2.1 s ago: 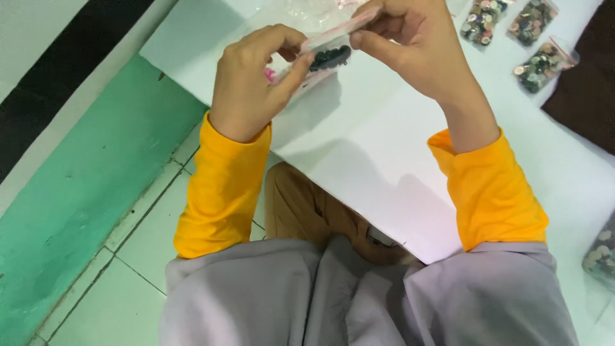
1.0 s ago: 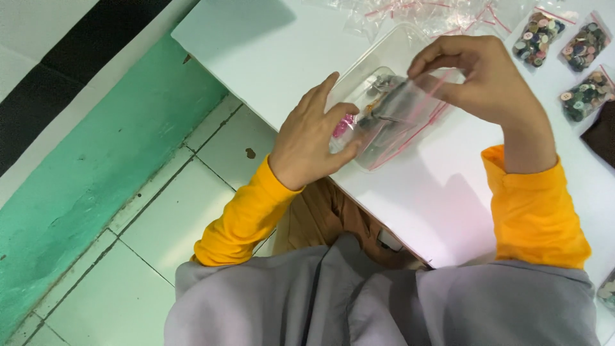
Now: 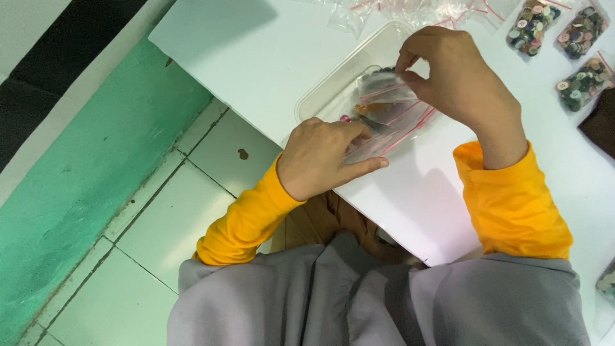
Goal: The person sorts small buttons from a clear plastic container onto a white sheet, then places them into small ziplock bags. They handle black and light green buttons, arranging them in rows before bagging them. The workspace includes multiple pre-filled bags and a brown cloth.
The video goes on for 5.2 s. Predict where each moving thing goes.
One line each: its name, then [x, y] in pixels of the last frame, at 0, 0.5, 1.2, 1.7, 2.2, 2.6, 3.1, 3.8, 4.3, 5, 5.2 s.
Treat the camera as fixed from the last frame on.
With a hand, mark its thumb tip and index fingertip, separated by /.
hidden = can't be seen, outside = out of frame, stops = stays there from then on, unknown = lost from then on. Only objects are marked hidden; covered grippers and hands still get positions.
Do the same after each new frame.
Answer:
ziplock bag of dark metallic buttons: [384, 79] [397, 76] [392, 51] [387, 57] [383, 60] [373, 64] stops
ziplock bag of pink buttons: [345, 119] [345, 119] [345, 119] [345, 119] [345, 119] [345, 119] [336, 109] [326, 98] stops
ziplock bag of orange buttons: [370, 110] [370, 110] [370, 110] [370, 110] [370, 110] [370, 110] [369, 105] [368, 99] [366, 99] [342, 96] [342, 99]
left hand: [385, 163]/[366, 139] [373, 90]/[390, 58] [368, 47]/[380, 39] [354, 51]/[361, 44] [357, 47]/[379, 18] [367, 55]/[375, 14] [362, 125]/[345, 125] [310, 97]/[299, 96] [315, 82]/[310, 75] [326, 88]/[308, 63] [314, 75]/[309, 73]
right hand: [407, 71]/[402, 72] [420, 52]/[408, 50] [411, 45]/[400, 26] [408, 27]/[398, 24] [402, 26]/[399, 27] [407, 27]/[411, 5] [390, 104]/[368, 106] [394, 106]/[369, 92] [394, 87]/[377, 92] [352, 66]/[330, 66] [350, 67]/[338, 52]

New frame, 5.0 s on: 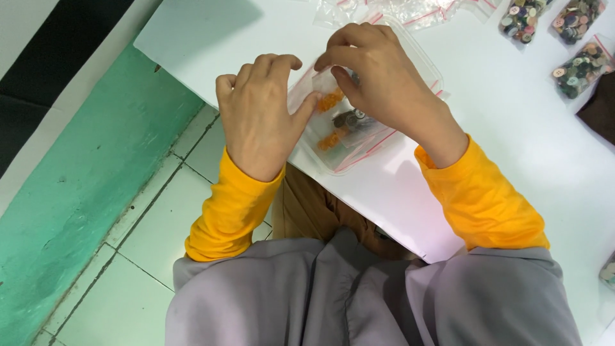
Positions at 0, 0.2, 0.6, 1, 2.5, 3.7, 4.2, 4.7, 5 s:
ziplock bag of silver and brown buttons: [350, 119] [350, 119] [350, 119] [350, 119] [345, 125] [316, 121] stops
left hand: [314, 92]/[295, 68] [302, 79]/[296, 78] [305, 80]/[295, 72] [328, 89]/[306, 59] [338, 121]/[339, 121] [295, 106]/[295, 85] [377, 139]/[380, 120] [433, 161]/[437, 146] [492, 177]/[504, 159]
right hand: [340, 69]/[317, 69] [338, 70]/[325, 55] [350, 46]/[343, 47] [348, 45]/[339, 33] [354, 113]/[348, 113] [324, 106]/[340, 110] [393, 97]/[396, 95] [449, 159]/[462, 136] [508, 186]/[519, 162]

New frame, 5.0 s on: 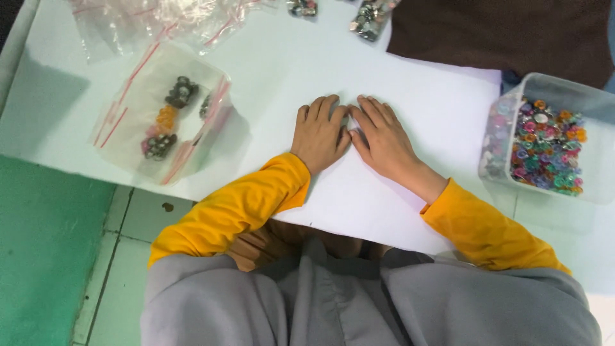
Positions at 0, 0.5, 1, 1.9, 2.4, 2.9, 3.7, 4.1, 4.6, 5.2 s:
left hand: [346, 129]/[346, 111] [533, 133]/[546, 127] [502, 163]/[529, 111] [511, 122]/[522, 116] [512, 119]/[539, 105] [519, 124]/[540, 97] [523, 133]/[537, 127] [499, 151]/[502, 147] [530, 135]/[527, 143] [443, 111]/[460, 106]
right hand: [350, 131]/[352, 108] [546, 150]/[548, 133] [500, 176]/[533, 119] [513, 149]/[530, 117] [528, 142]/[542, 113] [525, 140]/[549, 108] [612, 110]/[613, 118] [531, 170]/[533, 153] [557, 151]/[560, 144] [489, 142]/[492, 134]

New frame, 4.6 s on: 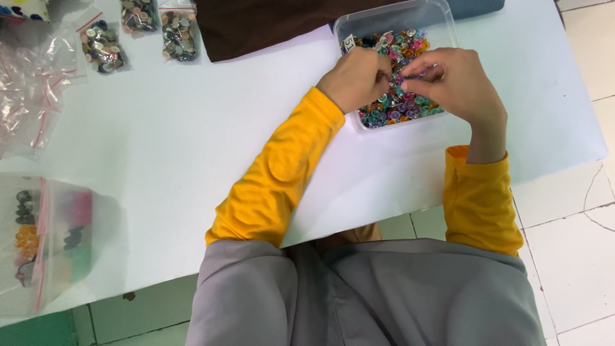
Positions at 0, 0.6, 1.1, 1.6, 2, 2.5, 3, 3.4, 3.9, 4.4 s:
light green button: hidden [276, 99] [230, 114] [248, 114] [257, 112] stops
light green button: hidden [316, 113] [281, 105] [294, 104] stops
left hand: [382, 79]/[385, 86] [275, 106]/[283, 95] [233, 121]/[228, 100] [249, 120]/[247, 107] [257, 121]/[253, 109] [256, 120]/[254, 108] [257, 105]/[248, 80] [386, 91]/[397, 89] [382, 92]/[377, 98] [392, 79]/[395, 74]
right hand: [402, 86]/[403, 77] [314, 121]/[312, 113] [284, 109]/[277, 102] [297, 109]/[289, 104] [296, 109]/[289, 101] [297, 107]/[291, 98] [312, 123]/[306, 117] [411, 109]/[406, 89] [404, 91]/[399, 85] [415, 73]/[412, 65]

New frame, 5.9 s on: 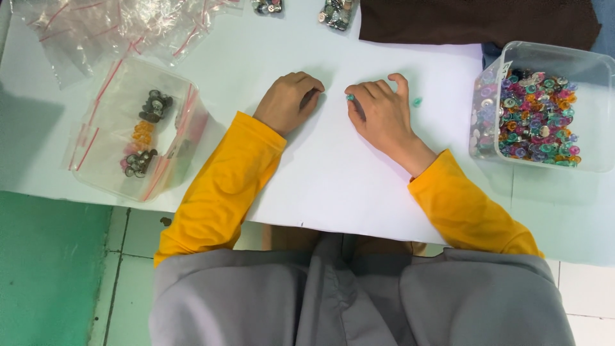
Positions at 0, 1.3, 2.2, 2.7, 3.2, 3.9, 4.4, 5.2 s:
light green button: hidden hidden hidden hidden [531, 102] [529, 104] [570, 98] [453, 94]
left hand: [317, 93]/[321, 89] [317, 80]/[324, 60] [499, 139]/[519, 115] [502, 105]/[512, 109] [527, 106]/[542, 104] [526, 108]/[541, 104] [572, 104]/[582, 97] [447, 99]/[461, 87]
right hand: [350, 99]/[349, 94] [365, 101]/[369, 84] [531, 153]/[536, 124] [546, 122]/[543, 112] [556, 124]/[552, 110] [540, 149]/[542, 130] [577, 118]/[564, 113] [542, 109]/[532, 101]

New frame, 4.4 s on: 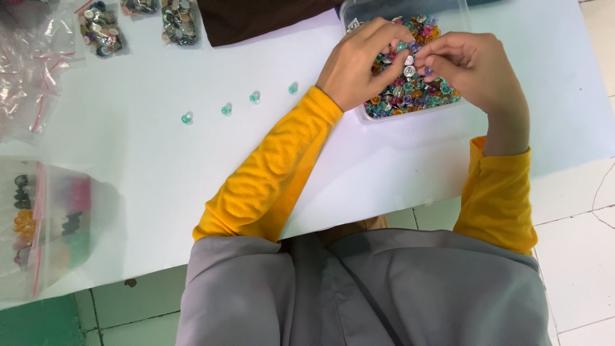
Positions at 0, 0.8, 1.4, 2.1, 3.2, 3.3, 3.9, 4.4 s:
light green button: [402, 46] [295, 80] [266, 112] [272, 105] stops
light green button: hidden [373, 68] [303, 106] [299, 97] [304, 97] stops
left hand: [405, 51]/[409, 42] [293, 87]/[294, 72] [264, 118]/[264, 108] [271, 115]/[266, 95] [364, 93]/[367, 55] [391, 92]/[400, 59] [381, 77]/[387, 80] [374, 85]/[385, 77]
right hand: [428, 59]/[415, 58] [379, 67]/[369, 62] [308, 106]/[305, 104] [301, 94]/[296, 87] [397, 75]/[379, 63] [419, 77]/[401, 66] [428, 73]/[418, 74] [433, 61]/[417, 60]

